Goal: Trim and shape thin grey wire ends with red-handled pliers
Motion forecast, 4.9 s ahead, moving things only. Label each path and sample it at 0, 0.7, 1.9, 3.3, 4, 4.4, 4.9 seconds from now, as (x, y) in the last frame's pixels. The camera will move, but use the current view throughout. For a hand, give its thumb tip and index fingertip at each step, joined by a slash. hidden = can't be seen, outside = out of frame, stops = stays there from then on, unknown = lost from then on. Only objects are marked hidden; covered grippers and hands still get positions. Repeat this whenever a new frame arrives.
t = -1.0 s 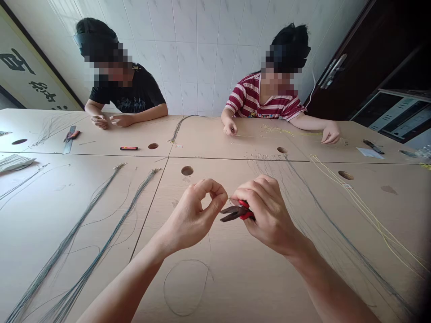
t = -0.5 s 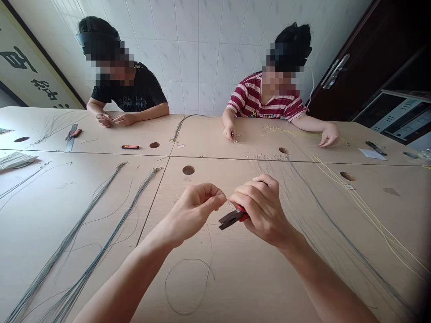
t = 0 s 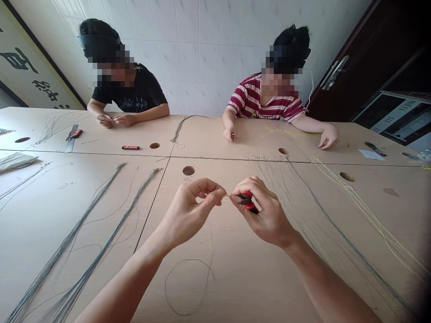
red-handled pliers: (247, 201) (249, 201) (247, 201) (236, 217) (246, 204) stops
left hand: (224, 190)/(223, 202) (223, 200)/(228, 204) (224, 199)/(226, 208) (224, 203)/(220, 209) (227, 205)/(225, 206) (224, 203)/(220, 213) (225, 203)/(223, 203)

